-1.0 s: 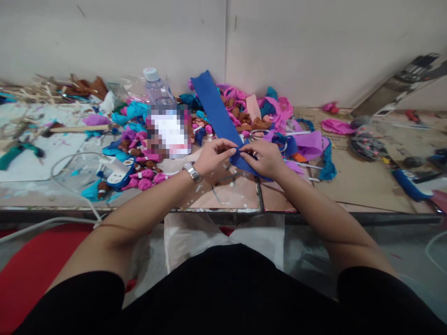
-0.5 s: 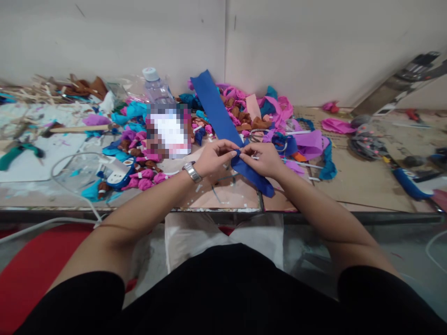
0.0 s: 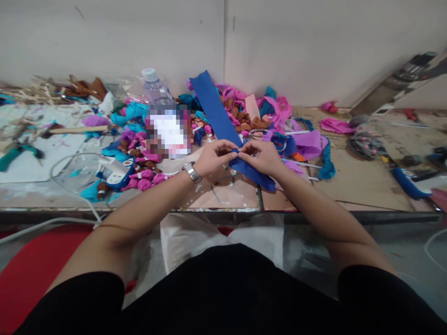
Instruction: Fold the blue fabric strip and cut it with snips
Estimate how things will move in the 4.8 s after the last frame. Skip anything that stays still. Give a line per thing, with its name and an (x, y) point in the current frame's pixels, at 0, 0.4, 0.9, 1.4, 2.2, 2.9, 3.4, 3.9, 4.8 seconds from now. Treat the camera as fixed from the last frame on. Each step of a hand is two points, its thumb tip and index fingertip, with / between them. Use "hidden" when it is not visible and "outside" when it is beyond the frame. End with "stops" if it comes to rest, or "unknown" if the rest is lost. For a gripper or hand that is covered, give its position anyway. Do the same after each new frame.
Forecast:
blue fabric strip: (249, 171) (247, 174) (240, 168) (240, 170) (246, 176) (249, 173) (247, 167) (241, 154) (244, 165)
left hand: (240, 155)/(237, 150) (239, 158)/(236, 148) (235, 148)/(228, 152) (234, 146)/(230, 143) (241, 158)/(237, 155) (238, 153)/(235, 148) (235, 148)/(232, 145) (225, 139)/(222, 134) (233, 148)/(232, 143)
right hand: (237, 155)/(241, 153) (238, 157)/(238, 152) (242, 149)/(246, 144) (241, 152)/(244, 146) (235, 163)/(237, 157) (238, 156)/(240, 158) (244, 145)/(240, 156) (242, 148)/(242, 151) (238, 154)/(239, 154)

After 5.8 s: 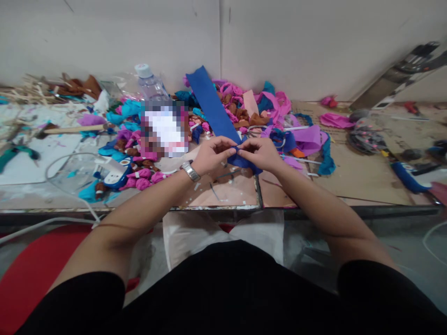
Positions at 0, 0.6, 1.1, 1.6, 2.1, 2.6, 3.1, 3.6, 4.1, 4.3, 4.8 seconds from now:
blue fabric strip: (239, 160) (239, 159) (237, 156) (236, 156) (235, 153) (235, 150) (236, 152) (235, 155) (238, 153) (235, 155) (235, 149)
right hand: (237, 152)/(239, 152) (236, 150)/(237, 152) (238, 150)/(238, 153) (236, 150)/(238, 152) (235, 150)/(241, 151) (239, 148)/(237, 145) (236, 151)/(237, 149) (234, 155)/(239, 151) (243, 145)/(243, 148) (236, 152)/(240, 152) (236, 152)/(235, 142)

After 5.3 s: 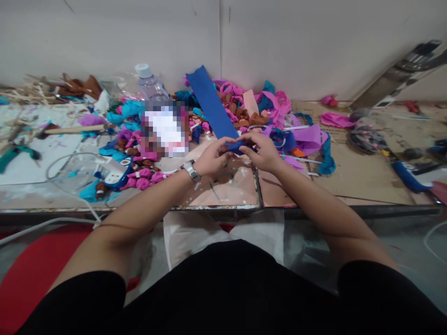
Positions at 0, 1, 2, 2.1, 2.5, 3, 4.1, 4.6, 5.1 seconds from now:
left hand: (234, 157)/(237, 143) (236, 150)/(235, 143) (238, 153)/(237, 145) (238, 153)/(237, 145) (237, 150)/(238, 143) (234, 146)/(232, 139) (233, 146)/(230, 143) (234, 148)/(230, 141) (233, 150)/(231, 141)
right hand: (240, 148)/(236, 142) (237, 152)/(240, 152) (237, 151)/(241, 152) (236, 152)/(241, 152) (238, 149)/(240, 150) (241, 144)/(239, 146) (237, 152)/(235, 147) (239, 149)/(238, 148) (238, 148)/(240, 148)

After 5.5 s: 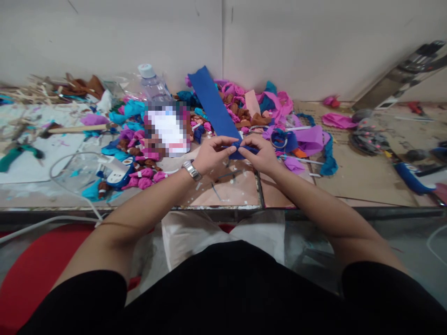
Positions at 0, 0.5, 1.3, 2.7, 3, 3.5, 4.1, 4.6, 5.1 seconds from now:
blue fabric strip: (237, 153) (237, 152) (237, 153) (236, 152) (239, 149) (238, 148) (240, 146) stops
left hand: (238, 151)/(237, 142) (237, 147)/(234, 142) (236, 152)/(236, 144) (238, 152)/(231, 146) (236, 146)/(225, 142) (235, 143)/(229, 147) (237, 146)/(229, 150) (233, 141)/(230, 147) (236, 148)/(227, 155)
right hand: (238, 149)/(242, 149) (239, 149)/(240, 145) (242, 149)/(242, 148) (238, 155)/(232, 143) (241, 148)/(239, 139) (239, 150)/(240, 140) (242, 145)/(242, 137) stops

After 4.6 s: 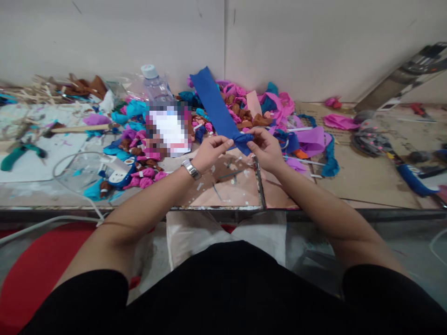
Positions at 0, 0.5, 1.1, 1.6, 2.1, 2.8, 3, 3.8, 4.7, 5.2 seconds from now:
blue fabric strip: (242, 143) (242, 145) (240, 151) (239, 152) (239, 160) (241, 156) (241, 157) (242, 158) (236, 154) (237, 155)
left hand: (234, 142)/(231, 147) (238, 148)/(228, 155) (240, 153)/(239, 140) (241, 155)/(239, 144) (242, 158)/(235, 152) (242, 156)/(239, 147) (241, 155)/(240, 147) (241, 157)/(240, 149) (237, 150)/(233, 146) (238, 151)/(234, 147)
right hand: (246, 144)/(246, 135) (245, 144)/(242, 136) (240, 151)/(235, 143) (241, 151)/(244, 147) (240, 155)/(244, 153) (240, 150)/(243, 151) (241, 148)/(244, 150) (240, 151)/(244, 153) stops

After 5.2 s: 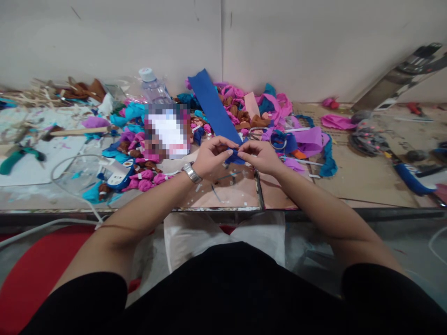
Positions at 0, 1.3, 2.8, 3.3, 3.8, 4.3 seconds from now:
blue fabric strip: (235, 156) (237, 151) (236, 145) (235, 149) (236, 153) (236, 153)
left hand: (236, 152)/(232, 148) (236, 148)/(227, 151) (235, 151)/(225, 155) (232, 147)/(234, 139) (240, 159)/(238, 156) (241, 159)/(238, 160)
right hand: (236, 155)/(239, 155) (239, 155)/(242, 146) (241, 147)/(246, 141) (239, 149)/(241, 148) (238, 155)/(241, 153) (235, 159)/(234, 150)

